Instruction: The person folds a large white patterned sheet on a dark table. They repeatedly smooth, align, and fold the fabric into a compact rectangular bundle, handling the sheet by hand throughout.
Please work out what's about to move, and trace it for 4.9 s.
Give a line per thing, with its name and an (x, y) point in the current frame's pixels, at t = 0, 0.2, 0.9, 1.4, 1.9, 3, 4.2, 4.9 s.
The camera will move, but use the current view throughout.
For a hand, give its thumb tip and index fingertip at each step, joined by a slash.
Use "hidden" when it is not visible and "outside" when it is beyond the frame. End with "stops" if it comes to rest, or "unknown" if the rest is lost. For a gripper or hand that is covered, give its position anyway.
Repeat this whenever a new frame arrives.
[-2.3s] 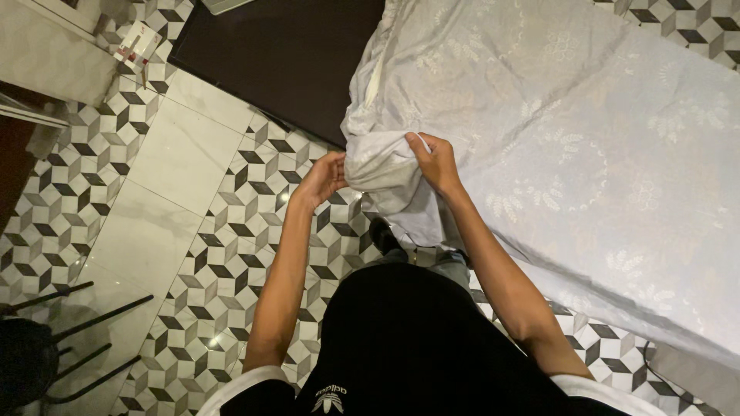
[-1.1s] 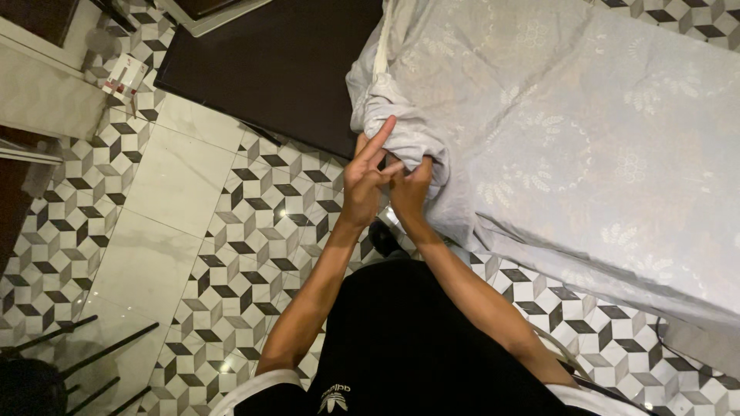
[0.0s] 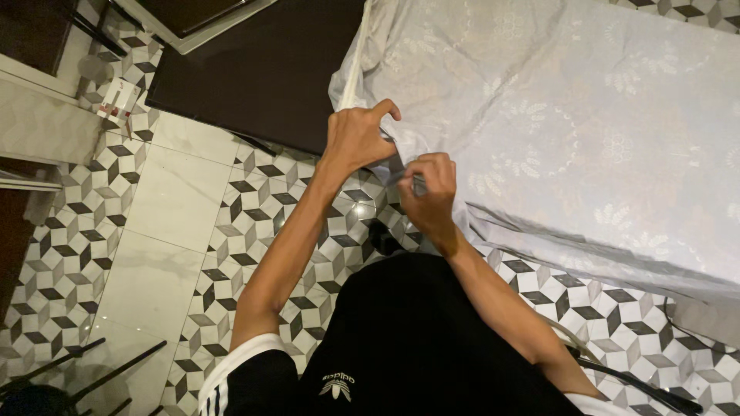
large white patterned sheet: (532, 133) (534, 137) (527, 152) (518, 159) (509, 157) (549, 159) (518, 171) (583, 175)
left hand: (390, 142)/(391, 117) (395, 151)/(386, 123) (352, 108)/(323, 117) (344, 132)/(338, 122) (313, 115)/(301, 111) (382, 132)/(390, 131) (384, 80)/(392, 64) (396, 158)/(435, 126)
right hand: (407, 171)/(406, 170) (390, 178)/(398, 167) (456, 192)/(452, 169) (391, 195)/(399, 183) (428, 176)/(426, 165) (595, 257)/(603, 240) (673, 308)/(664, 302) (427, 203)/(441, 172)

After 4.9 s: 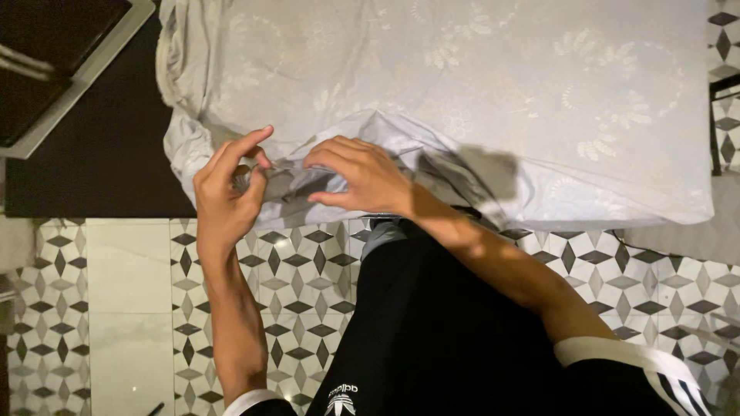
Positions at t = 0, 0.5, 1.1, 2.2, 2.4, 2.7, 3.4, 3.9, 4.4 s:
large white patterned sheet: (434, 110) (424, 112) (425, 109) (431, 109) (431, 111) (427, 110) (422, 114) (408, 101) (430, 100)
left hand: (255, 171)/(267, 128) (239, 186)/(243, 143) (231, 179)/(229, 166) (388, 152)/(393, 131) (435, 179)/(434, 177) (379, 162)/(373, 154) (187, 110)/(186, 105) (332, 92)/(320, 65) (465, 159)/(474, 145)
right hand: (315, 196)/(312, 163) (337, 175)/(331, 167) (401, 164)/(390, 150) (455, 190)/(447, 186) (443, 187)/(439, 181) (475, 182)/(476, 176) outside (647, 176)/(646, 139) (509, 161)/(488, 139)

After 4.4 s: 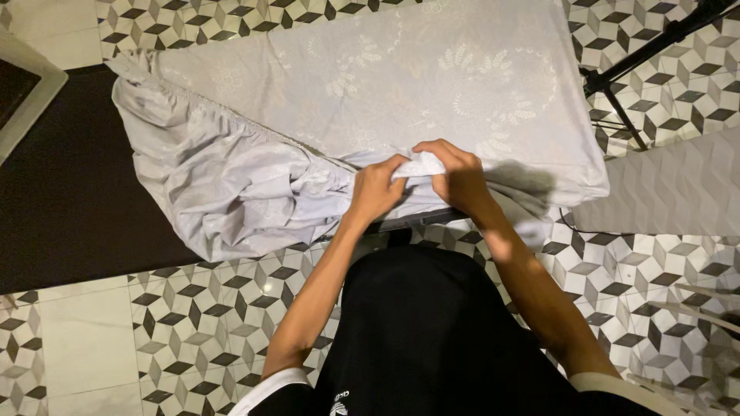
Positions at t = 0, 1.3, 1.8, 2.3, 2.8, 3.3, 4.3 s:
large white patterned sheet: (364, 127) (356, 124) (359, 124) (361, 123) (344, 150) (331, 122) (321, 94)
left hand: (405, 172)/(411, 159) (351, 163)/(360, 157) (266, 186)/(257, 169) (49, 263)/(62, 269) (42, 271)/(67, 277) (190, 202)/(182, 180) (161, 200)/(149, 207)

